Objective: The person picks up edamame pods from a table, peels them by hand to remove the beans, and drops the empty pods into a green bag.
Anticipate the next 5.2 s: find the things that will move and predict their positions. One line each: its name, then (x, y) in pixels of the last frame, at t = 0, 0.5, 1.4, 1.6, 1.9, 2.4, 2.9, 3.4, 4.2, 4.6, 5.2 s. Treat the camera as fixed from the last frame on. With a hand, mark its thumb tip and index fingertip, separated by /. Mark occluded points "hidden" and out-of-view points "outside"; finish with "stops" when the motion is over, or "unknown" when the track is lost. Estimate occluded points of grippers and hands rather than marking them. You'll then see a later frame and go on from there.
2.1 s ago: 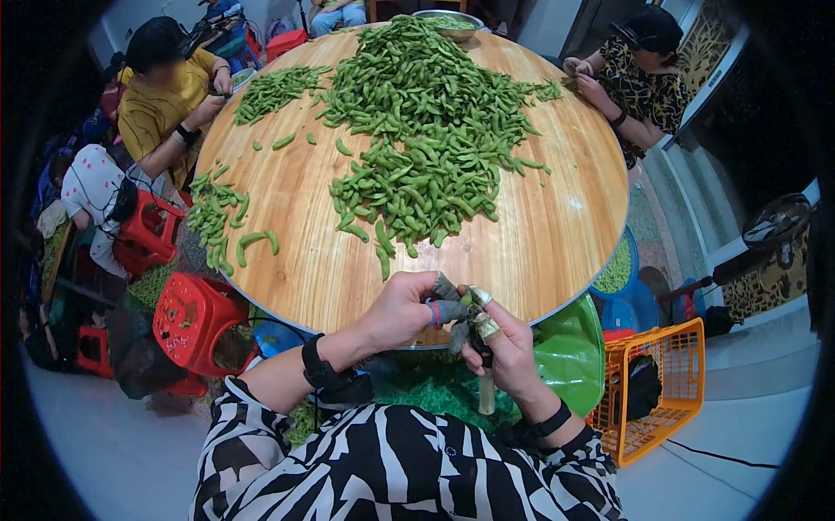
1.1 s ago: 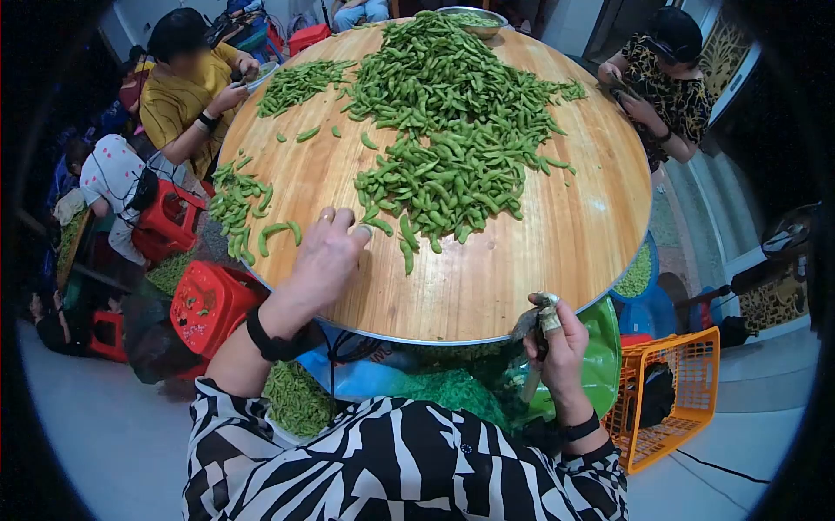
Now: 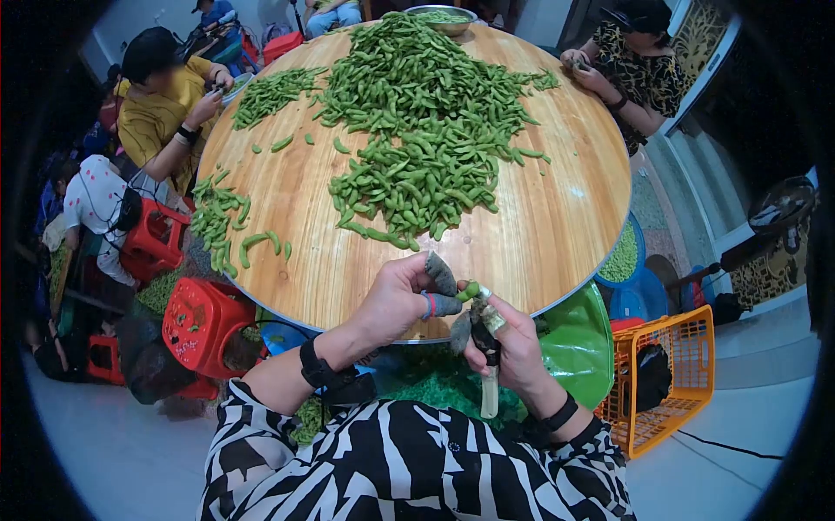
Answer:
small knife with pale handle: (491, 373) (497, 374) (498, 380) (499, 380) (494, 381) (503, 374) (512, 340) (515, 356) (501, 385) (492, 383) (477, 362)
green edamame pod: (467, 293) (477, 301) (478, 310) (479, 300) (475, 297) (479, 311) (489, 324) (487, 344) (274, 226) stops
green edamame pod: hidden hidden hidden hidden hidden hidden hidden hidden hidden (362, 212) (451, 284)
left hand: (458, 309)/(452, 289) (461, 312)/(456, 287) (459, 318)/(457, 297) (465, 310)/(458, 292) (460, 311)/(460, 293) (465, 305)/(467, 297) (466, 344)/(472, 328) (457, 356)/(470, 341) (351, 218)/(342, 213) (357, 220)/(352, 215) (441, 292)/(448, 279)
right hand: (491, 307)/(461, 285) (493, 316)/(466, 295) (497, 314)/(465, 302) (501, 304)/(472, 293) (496, 305)/(467, 290) (487, 317)/(480, 297) (492, 329)/(498, 301) (496, 356)/(501, 341) (504, 327)/(478, 327) (485, 331)/(460, 329) (474, 302)/(454, 272)

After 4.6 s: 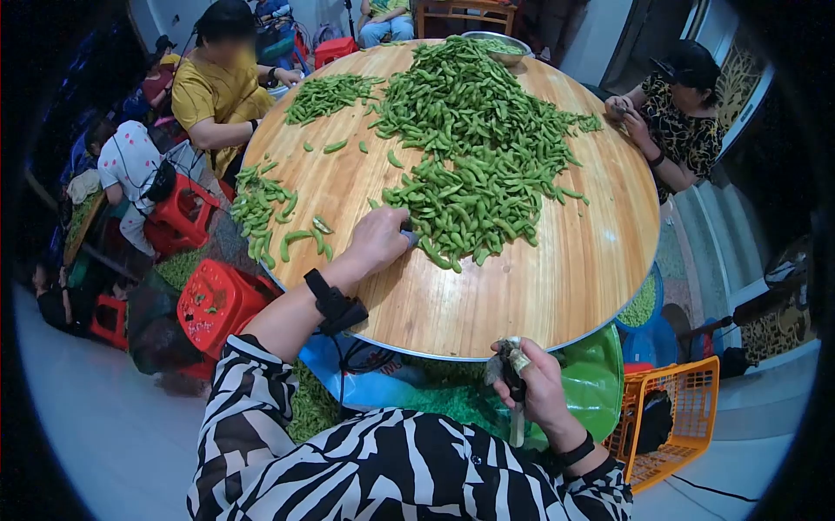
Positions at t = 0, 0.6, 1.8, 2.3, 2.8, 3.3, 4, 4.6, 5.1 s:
small knife with pale handle: (517, 404) (508, 383) (512, 369) hidden hidden hidden (529, 409) (534, 396) (533, 395)
green edamame pod: (408, 227) (492, 308) (501, 339) (490, 385) (484, 382) (476, 383) (381, 245) stops
green edamame pod: hidden (467, 300) (467, 300) (467, 300) (467, 300) (467, 300) (471, 307) (522, 326) (529, 324)
left hand: (405, 234)/(401, 228) (484, 313)/(491, 303) (495, 317)/(503, 325) (483, 376)/(481, 379) (479, 382)/(485, 389) (468, 387)/(474, 394) (456, 313)/(477, 303) (511, 328)/(518, 326) (517, 325)/(524, 315)
right hand: (518, 355)/(494, 350) (513, 326)/(498, 296) (520, 355)/(519, 323) (502, 396)/(508, 384) (496, 398)/(501, 378) (489, 402)/(489, 381) (531, 351)/(508, 352) (541, 345)/(525, 317) (545, 348)/(528, 316)

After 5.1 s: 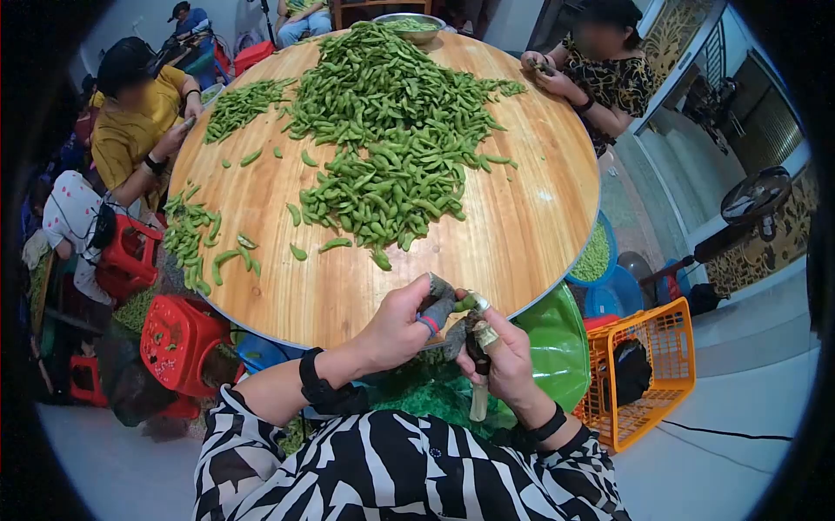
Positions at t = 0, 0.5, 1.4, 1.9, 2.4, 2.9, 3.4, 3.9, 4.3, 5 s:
small knife with pale handle: (480, 378) (482, 377) (483, 381) hidden hidden hidden (523, 380) (496, 369) (473, 361) (475, 384)
green edamame pod: (465, 303) (457, 307) (445, 314) (447, 325) (436, 338) (440, 352) (445, 364) (453, 360) hidden hidden
left hand: (450, 308)/(457, 296) (447, 309)/(454, 303) (452, 338)/(451, 314) (446, 334)/(453, 324) (435, 358)/(432, 349) (431, 366)/(435, 358) (437, 374)/(448, 364) (438, 375)/(439, 367) (347, 326)/(357, 307) (367, 269)/(371, 261)
right hand: (482, 328)/(460, 297) (476, 327)/(460, 294) (470, 324)/(443, 309) (465, 324)/(466, 293) (452, 349)/(461, 326) (454, 367)/(463, 345) (456, 380)/(466, 357) (464, 371)/(473, 353) (459, 370)/(456, 357) (476, 336)/(454, 332)

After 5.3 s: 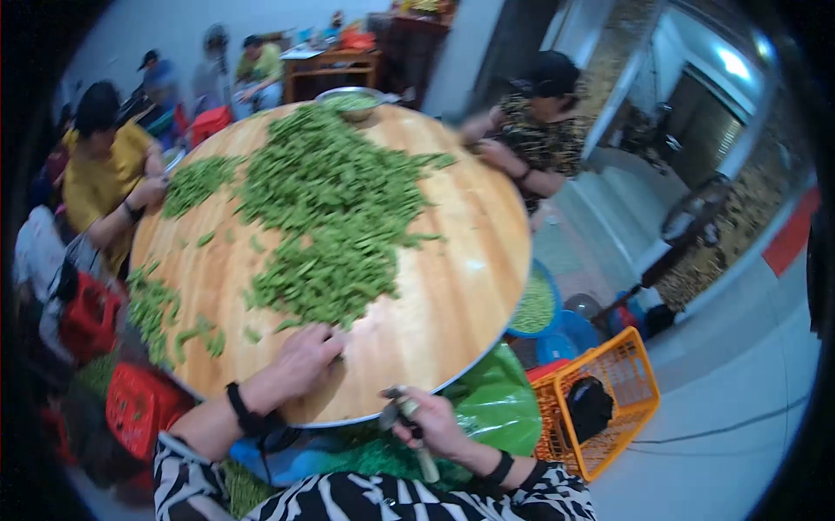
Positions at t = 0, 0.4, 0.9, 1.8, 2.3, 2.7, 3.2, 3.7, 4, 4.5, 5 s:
small knife with pale handle: (420, 447) (421, 439) (419, 428) (415, 431) (419, 418) (411, 424) (421, 436) (410, 432) (422, 435) (421, 435) (412, 436)
green edamame pod: (252, 335) (252, 335) (252, 335) (252, 335) (252, 335) (252, 335) (255, 336) (230, 339) stops
green edamame pod: hidden hidden hidden (385, 373) (393, 405) hidden hidden hidden hidden hidden hidden
green edamame pod: hidden hidden hidden hidden (345, 350) (345, 350) (345, 350) (345, 350) (349, 349) (365, 361) (383, 373)
left hand: (332, 360)/(340, 346) (335, 366)/(347, 352) (354, 375)/(358, 365) (374, 376)/(373, 354) (381, 393)/(387, 374) (282, 378)/(291, 365) (254, 344)/(260, 336) (331, 375)/(336, 369) (324, 361)/(340, 350) (340, 365)/(342, 356) (374, 377)/(373, 366)
right hand: (405, 398)/(384, 392) (404, 393)/(384, 380) (407, 388)/(389, 370) (401, 388)/(383, 366) (400, 417)/(390, 393) (398, 429)/(393, 413) (402, 409)/(386, 397) (396, 395)/(375, 377) (401, 401)/(383, 381) (400, 400)/(381, 382) (395, 392)/(380, 376)

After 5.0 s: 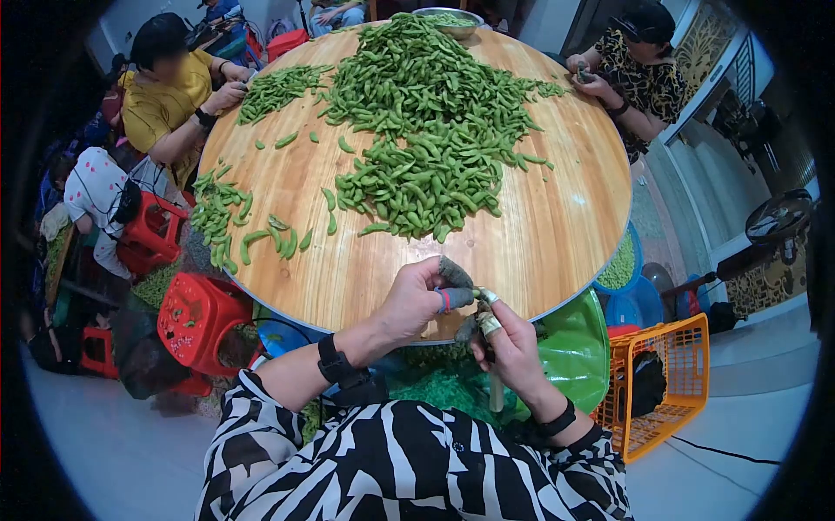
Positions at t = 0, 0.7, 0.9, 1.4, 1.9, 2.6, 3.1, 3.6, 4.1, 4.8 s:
small knife with pale handle: (493, 371) (491, 368) (497, 368) (504, 345) (484, 353) (493, 368) (498, 371) (501, 382) (500, 379) (499, 337)
green edamame pod: (475, 294) (475, 298) (476, 303) (482, 329) hidden hidden hidden hidden hidden hidden
green edamame pod: (329, 198) (329, 198) (329, 198) (329, 198) (330, 189) (470, 289) (479, 293) (472, 303) (482, 297) (473, 331)
left hand: (468, 298)/(469, 284) (469, 303)/(465, 284) (468, 305)/(464, 288) (473, 327)/(475, 310) (315, 202)/(328, 190) (456, 297)/(461, 293) (464, 296)/(469, 291) (466, 306)/(470, 290) (469, 304)/(468, 304) (466, 336)/(467, 333)
right hand: (487, 318)/(472, 297) (491, 319)/(475, 293) (488, 322)/(474, 294) (483, 343)/(485, 320) (471, 354)/(463, 333) (492, 310)/(468, 284) (495, 313)/(473, 287) (497, 310)/(472, 292) (497, 309)/(475, 286) (485, 339)/(489, 314)

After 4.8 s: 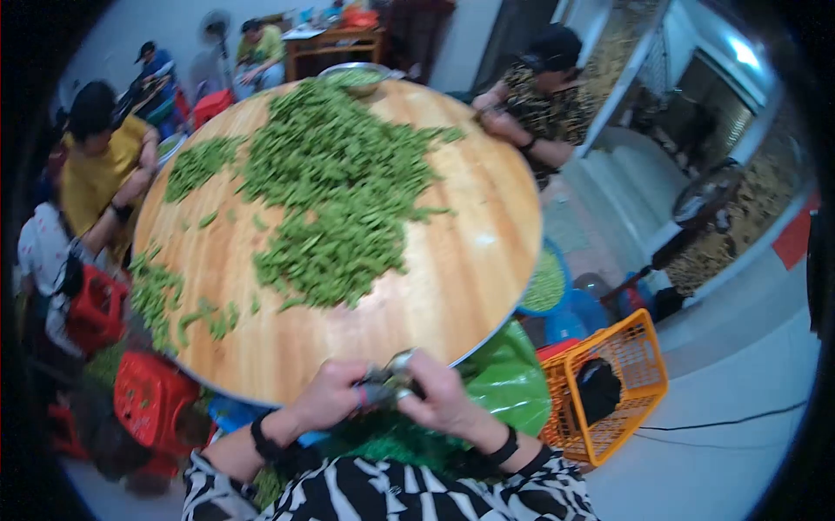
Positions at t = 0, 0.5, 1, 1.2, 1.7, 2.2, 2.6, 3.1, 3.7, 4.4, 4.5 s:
small knife with pale handle: (415, 388) (419, 386) (410, 401) (403, 406) (409, 410) (423, 421) (427, 419) (412, 418) (416, 418) stops
green edamame pod: (390, 387) (393, 386) (379, 404) (373, 405) (302, 378) (246, 351) stops
green edamame pod: hidden hidden hidden hidden hidden hidden (272, 286) (376, 348) (386, 350) (382, 358) (381, 356)
left hand: (385, 392)/(386, 389) (377, 385)/(379, 391) (375, 412)/(380, 418) (372, 416)/(378, 419) (244, 320)/(249, 312) (277, 294)/(276, 287) (270, 292)/(265, 285) (365, 356)/(361, 336) (370, 352)/(366, 337) (368, 363)/(374, 356) (367, 364)/(375, 358)
right hand: (403, 392)/(400, 370) (407, 388)/(405, 370) (396, 414)/(390, 394) (394, 419)/(387, 395) (399, 420)/(392, 407) (411, 382)/(389, 377) (412, 376)/(390, 368) (400, 362)/(376, 342) (403, 361)/(380, 342) (399, 365)/(373, 352) (399, 364)/(373, 350)

